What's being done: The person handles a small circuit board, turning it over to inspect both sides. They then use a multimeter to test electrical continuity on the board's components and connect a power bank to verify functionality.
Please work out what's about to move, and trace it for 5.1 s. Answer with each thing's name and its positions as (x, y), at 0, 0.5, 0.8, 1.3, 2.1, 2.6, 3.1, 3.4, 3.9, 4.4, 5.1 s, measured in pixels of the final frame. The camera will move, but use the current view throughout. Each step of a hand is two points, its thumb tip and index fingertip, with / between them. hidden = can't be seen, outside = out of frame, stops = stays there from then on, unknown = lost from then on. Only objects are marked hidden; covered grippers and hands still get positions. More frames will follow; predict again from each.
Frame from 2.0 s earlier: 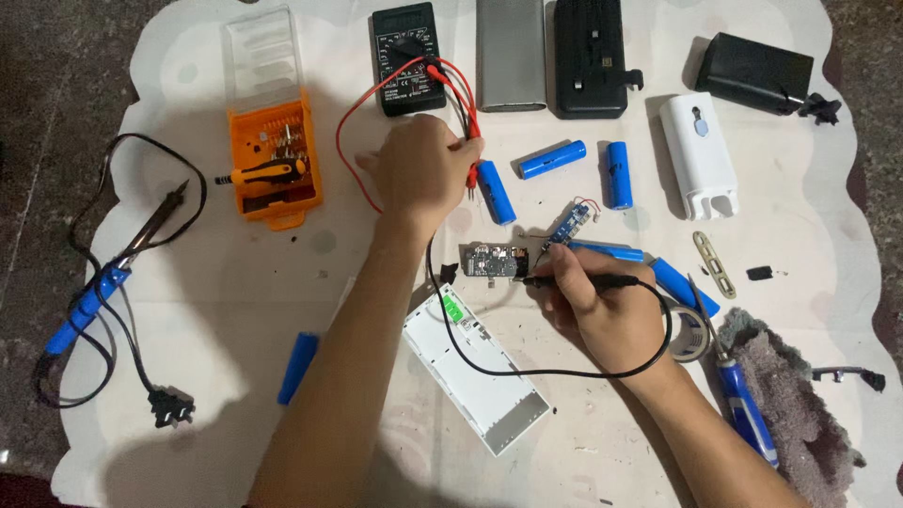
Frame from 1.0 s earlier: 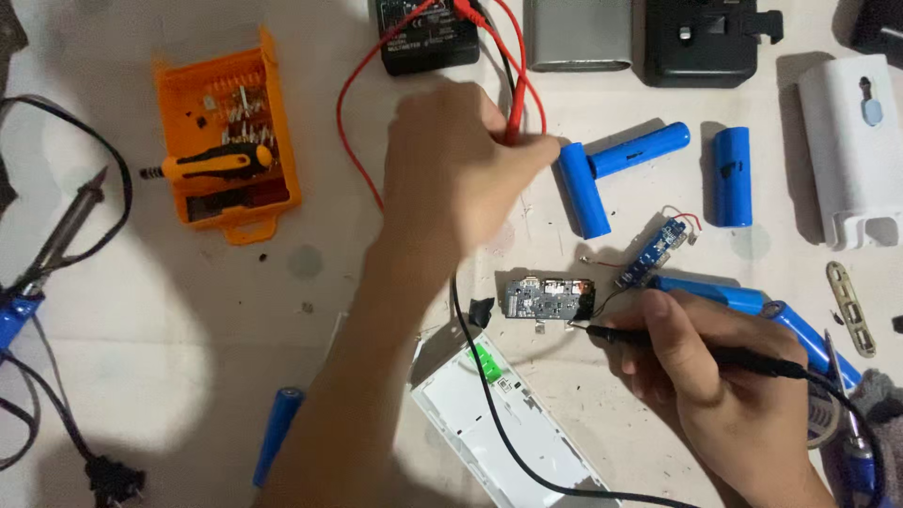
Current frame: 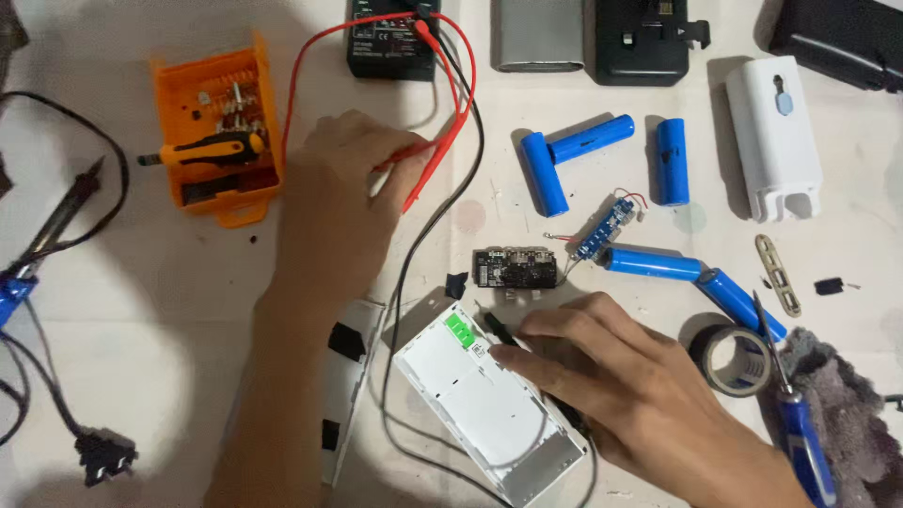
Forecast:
black circuit board: (515, 268) (515, 268) (529, 258) (501, 183) (492, 195) (504, 226) (473, 193) (468, 190) (578, 251) (556, 259) (554, 253)
narrow blue circuit board: (604, 229) (604, 229) (613, 223) (653, 207) (631, 146) stops
red multimeter probe: (435, 158) (443, 141) stops
black multimeter probe: (533, 370) (536, 350) stops
left hand: (418, 155)/(416, 141) (519, 241)/(524, 204) (528, 281)/(516, 247) (510, 204)/(512, 170) (510, 195)/(510, 180) (523, 229)/(522, 203) (486, 202)/(489, 171) (490, 229)/(494, 164) (562, 307)/(564, 235) (551, 316)/(549, 236) (560, 301)/(558, 228)
right hand: (549, 398)/(504, 350) (726, 241)/(726, 212) (630, 256)/(628, 195) (662, 238)/(661, 202) (790, 198)/(789, 177) (674, 288)/(673, 229) (658, 283)/(667, 232) (651, 277)/(664, 220) (647, 246)/(644, 235) (606, 265)/(614, 230) (594, 290)/(593, 219)

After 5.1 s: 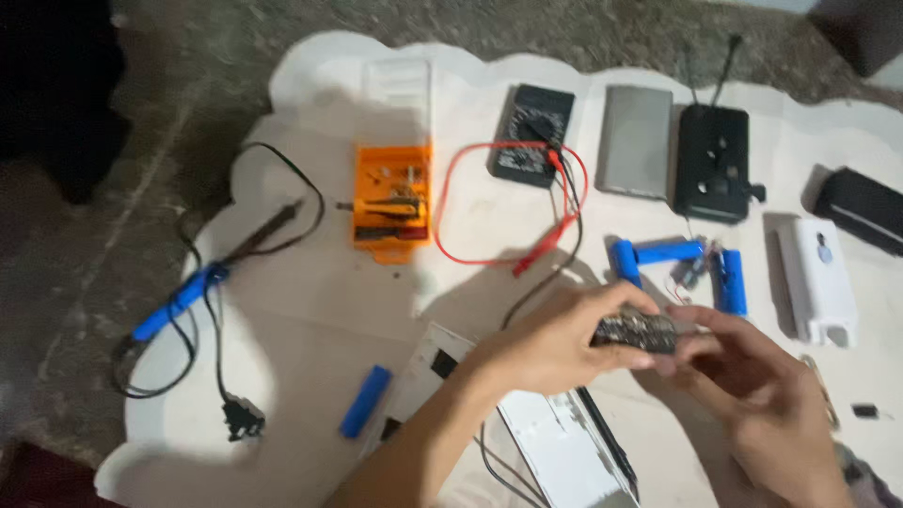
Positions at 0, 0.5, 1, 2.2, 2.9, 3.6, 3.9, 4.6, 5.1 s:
black circuit board: (635, 333) (623, 335) (628, 330) (624, 324) (632, 324) (635, 318) stops
left hand: (646, 364)/(648, 310) (651, 359)/(645, 342) (641, 330)/(648, 318) (639, 322)/(643, 312) (644, 317)/(645, 313) (645, 309)/(645, 297) (645, 312)/(643, 298) (648, 312)/(645, 296) (639, 302)/(641, 291)
right hand: (666, 367)/(668, 314) (658, 374)/(670, 310) (672, 363)/(675, 307) (666, 360)/(649, 347) (673, 353)/(658, 343) (671, 352)/(657, 340) (657, 357)/(642, 345) (681, 345)/(669, 334) (660, 347)/(649, 347)

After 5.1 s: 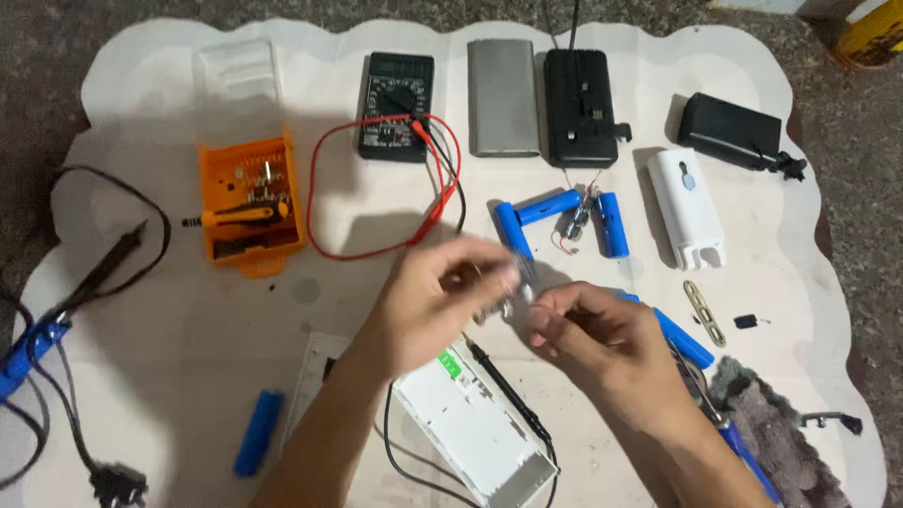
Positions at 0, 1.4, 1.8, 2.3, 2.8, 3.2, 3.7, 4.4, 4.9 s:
black circuit board: (514, 292) (523, 277) (521, 279) (526, 280) (534, 280) (545, 284) (542, 298) (551, 311) (556, 305)
left hand: (510, 282)/(515, 268) (520, 292)/(530, 276) (520, 294)/(521, 276) (516, 331)/(530, 272) (509, 321)/(521, 263) (512, 329)/(526, 272) (511, 341)/(531, 291) (501, 335)/(510, 297) (496, 331)/(517, 281)
right hand: (543, 322)/(535, 323) (549, 301)/(533, 310) (540, 312)/(537, 325) (549, 306)/(535, 313) (549, 308)/(540, 323) (564, 318)/(563, 348) (587, 308)/(574, 299) (594, 330)/(579, 329) (606, 327)/(590, 336)

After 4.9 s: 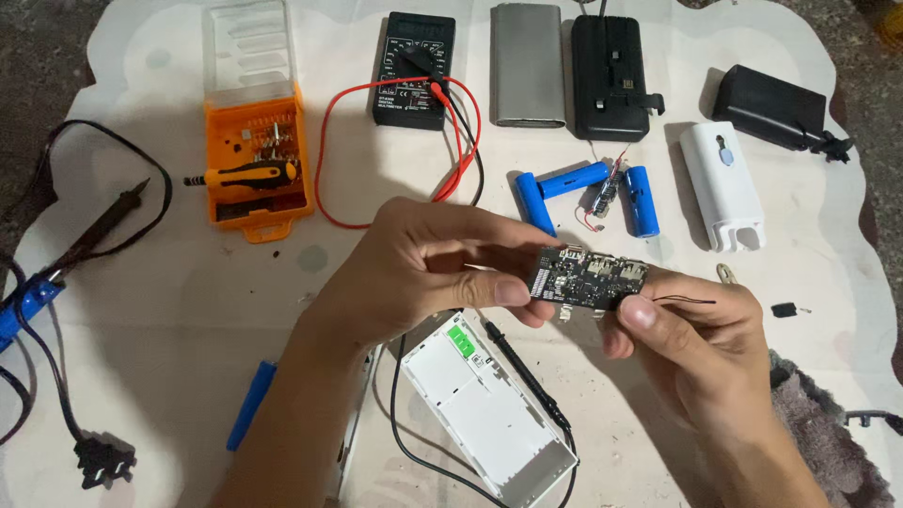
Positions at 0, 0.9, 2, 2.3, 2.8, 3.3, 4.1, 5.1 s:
black circuit board: (587, 278) (590, 279) (588, 280) (588, 283) (593, 285) (585, 267) (587, 260) (590, 251)
left hand: (524, 299)/(549, 244) (526, 298)/(554, 247) (527, 306)/(549, 250) (528, 305)/(548, 253) (533, 317)/(567, 255) (559, 274)/(556, 242) (562, 257)/(569, 231) (542, 237)/(562, 222)
right hand: (639, 308)/(619, 317) (667, 290)/(628, 319) (664, 290)/(623, 319) (667, 288)/(626, 321) (671, 283)/(635, 318) (596, 292)/(606, 290) (615, 265)/(602, 249) (638, 275)/(618, 254)

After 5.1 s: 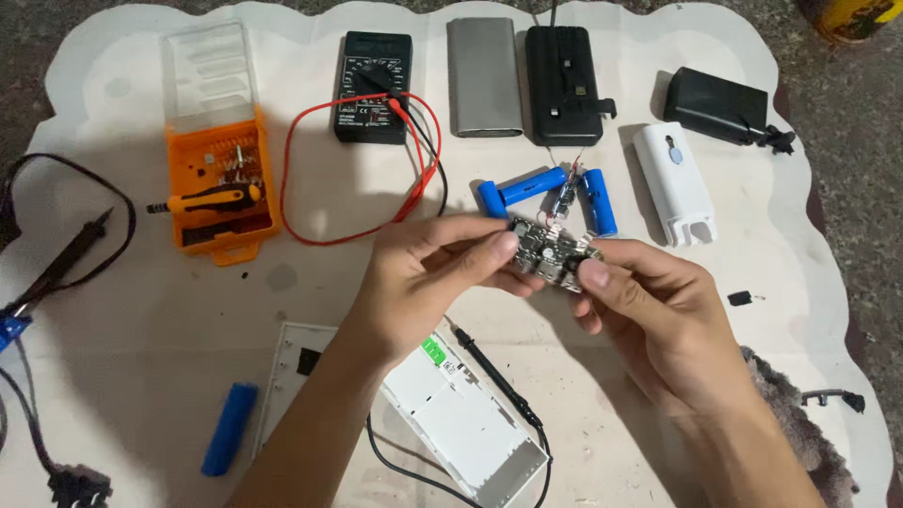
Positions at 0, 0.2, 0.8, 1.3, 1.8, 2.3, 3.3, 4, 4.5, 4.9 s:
black circuit board: (550, 255) (529, 239) (497, 241) (537, 286) (543, 265) (544, 271) (549, 266) (581, 238) (592, 233) (629, 227)
left hand: (500, 244)/(520, 229) (483, 228)/(503, 219) (464, 209)/(484, 206) (514, 241)/(537, 230) (521, 278)/(528, 263) (507, 263)/(522, 253) (491, 236)/(535, 249) (501, 249)/(507, 256) (508, 254)/(513, 258) (507, 260)/(515, 264)
right hand: (599, 275)/(580, 256) (580, 276)/(560, 263) (590, 257)/(560, 281) (576, 279)/(563, 267) (588, 272)/(568, 258) (586, 269)/(566, 264) (600, 257)/(570, 256) (635, 231)/(602, 226) (646, 226)/(614, 223) (687, 217)/(655, 223)

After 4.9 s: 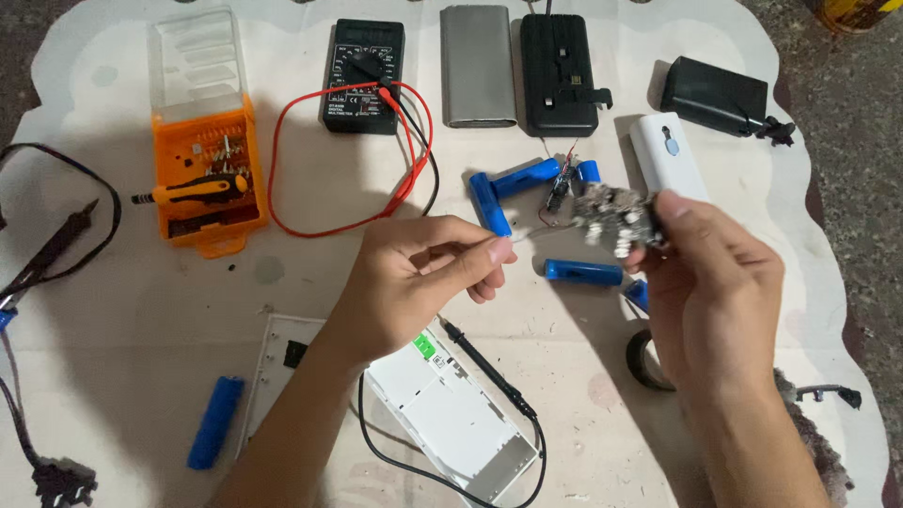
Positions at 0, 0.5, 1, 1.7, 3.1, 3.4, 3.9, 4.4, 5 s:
black circuit board: (617, 219) (519, 294) stops
narrow blue circuit board: (560, 189) (560, 189) (568, 189) (521, 248) (531, 267) (532, 266) (525, 258) (525, 261) (521, 266)
left hand: (493, 253)/(502, 257) (482, 241)/(479, 232) (485, 267)/(484, 260) (509, 277)/(514, 232) (507, 302)/(509, 256) (511, 301)/(512, 257) (484, 242)/(476, 274) (482, 242)/(480, 282) (476, 238)/(472, 291)
right hand: (678, 208)/(646, 215) (555, 266)/(566, 230) (561, 226)/(581, 201) (599, 234)/(583, 248) (624, 241)/(598, 253) (619, 237)/(596, 243) (572, 277)/(564, 242) (583, 270)/(570, 242) (581, 278)/(568, 251)

